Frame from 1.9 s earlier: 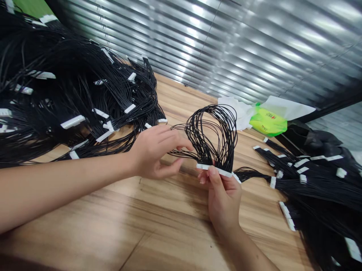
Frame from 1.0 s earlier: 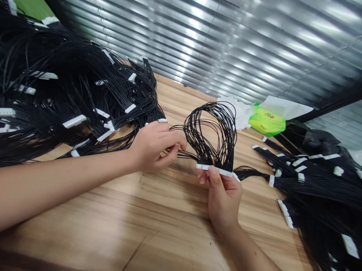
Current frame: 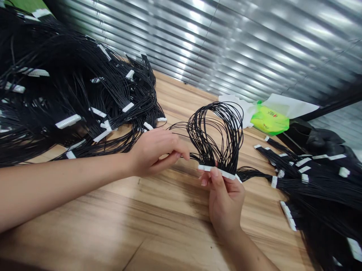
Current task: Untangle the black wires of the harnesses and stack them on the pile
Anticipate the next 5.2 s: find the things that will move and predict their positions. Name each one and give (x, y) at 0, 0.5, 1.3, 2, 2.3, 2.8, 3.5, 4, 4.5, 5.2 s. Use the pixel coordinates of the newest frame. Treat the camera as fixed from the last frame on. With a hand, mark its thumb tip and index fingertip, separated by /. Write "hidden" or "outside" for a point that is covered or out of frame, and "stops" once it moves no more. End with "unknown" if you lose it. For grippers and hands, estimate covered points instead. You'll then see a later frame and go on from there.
black wire harness with white connectors: (216, 141) (218, 141) (222, 139) (218, 139) (220, 139) (217, 139) (206, 142) (204, 144) (205, 143) (202, 144)
left hand: (179, 151)/(185, 159) (180, 153)/(186, 160) (177, 155)/(184, 164) (178, 207)/(170, 214) (175, 188)/(177, 194) (178, 140)/(185, 142) (187, 154)/(194, 156) (188, 154)/(192, 155) (191, 158)/(185, 158) (187, 161)/(180, 161)
right hand: (212, 169)/(205, 169) (211, 171)/(205, 179) (211, 172)/(208, 173) (213, 169)/(206, 172) (215, 167)/(209, 169) (211, 169)/(206, 170) (205, 167)/(199, 170) (204, 167)/(198, 171) (201, 170)/(198, 179) (200, 168)/(197, 176)

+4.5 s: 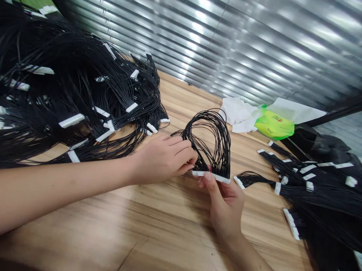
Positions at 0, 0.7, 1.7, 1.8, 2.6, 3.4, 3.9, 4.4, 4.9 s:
black wire harness with white connectors: (209, 147) (206, 147) (214, 142) (217, 141) (221, 140) (221, 139) (219, 141) (215, 142) (213, 144)
left hand: (194, 161)/(188, 161) (191, 164)/(182, 163) (185, 206)/(181, 199) (185, 203)/(182, 198) (180, 201)/(180, 202) (181, 205)/(180, 202) (185, 208)/(184, 188) (184, 157)/(189, 162) (191, 157)/(190, 157)
right hand: (205, 174)/(201, 183) (204, 172)/(200, 180) (212, 171)/(207, 176) (212, 171)/(207, 178) (211, 176)/(207, 185) (210, 177)/(204, 184) (210, 177)/(207, 173) (210, 175)/(205, 179) (210, 173)/(204, 178)

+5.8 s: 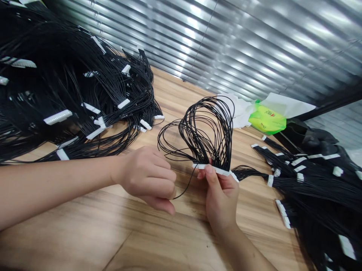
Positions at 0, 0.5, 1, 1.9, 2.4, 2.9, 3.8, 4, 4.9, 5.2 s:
black wire harness with white connectors: (206, 137) (208, 136) (208, 137) (204, 140) (200, 142) (201, 137) (203, 137) (203, 137) (206, 136) (207, 136)
left hand: (177, 212)/(161, 193) (172, 193)/(169, 193) (182, 150)/(187, 148) (179, 152)/(196, 155) (187, 155)/(181, 155) unknown

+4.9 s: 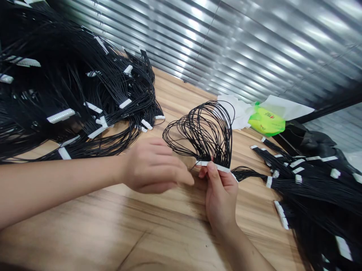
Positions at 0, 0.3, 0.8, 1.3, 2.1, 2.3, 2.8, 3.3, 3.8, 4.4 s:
black wire harness with white connectors: (206, 137) (207, 137) (207, 137) (204, 137) (220, 135) (218, 136) (212, 133) (210, 132) (211, 134) (203, 136)
left hand: (177, 180)/(189, 180) (177, 140)/(182, 140) (176, 140)/(180, 143) (181, 156)/(182, 165) (180, 150)/(184, 148) (185, 154)/(187, 149) (182, 170)/(188, 177) (182, 167)/(185, 171) (183, 162)/(188, 159) (182, 153)/(185, 148)
right hand: (210, 164)/(203, 169) (206, 168)/(201, 173) (205, 168)/(199, 174) (205, 168)/(199, 173) (216, 164)/(210, 173) (214, 164)/(208, 173) (210, 166)/(204, 171) (212, 162)/(206, 168) (214, 161)/(207, 168) (206, 161)/(200, 170)

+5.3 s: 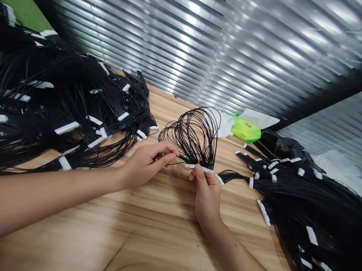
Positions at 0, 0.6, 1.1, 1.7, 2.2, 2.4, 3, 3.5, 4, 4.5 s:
black wire harness with white connectors: (195, 140) (184, 144) (179, 151) (175, 155) (176, 155) (177, 154) (195, 145) (190, 146) (190, 148) (191, 143)
left hand: (173, 155)/(176, 157) (180, 167)/(183, 164) (177, 161)/(174, 159) (180, 154)/(180, 153) (179, 153)/(180, 153) (179, 151)/(180, 151) (177, 156)/(179, 154) (172, 157)/(184, 159) (181, 161)/(174, 159) (177, 208)/(161, 199)
right hand: (196, 165)/(191, 173) (188, 169)/(186, 180) (180, 175)/(174, 182) (181, 175)/(174, 178) (182, 175)/(173, 180) (183, 174)/(176, 179) (196, 167)/(192, 176) (193, 168)/(189, 179) (191, 169)/(187, 180) (197, 167)/(192, 175)

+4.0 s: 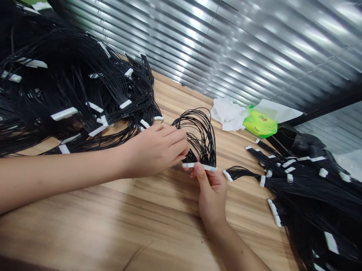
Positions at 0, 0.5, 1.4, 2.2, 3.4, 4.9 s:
black wire harness with white connectors: (197, 140) (198, 135) (203, 136) (184, 145) (179, 154) (177, 150)
left hand: (187, 153)/(179, 151) (181, 204)/(164, 193) (180, 140)/(180, 136) (176, 146)/(186, 129) (180, 160)/(187, 151) (178, 148)/(181, 147)
right hand: (197, 164)/(193, 174) (204, 161)/(198, 169) (203, 163)/(198, 170) (190, 167)/(183, 172) (185, 173)/(177, 182) (185, 171)/(177, 177)

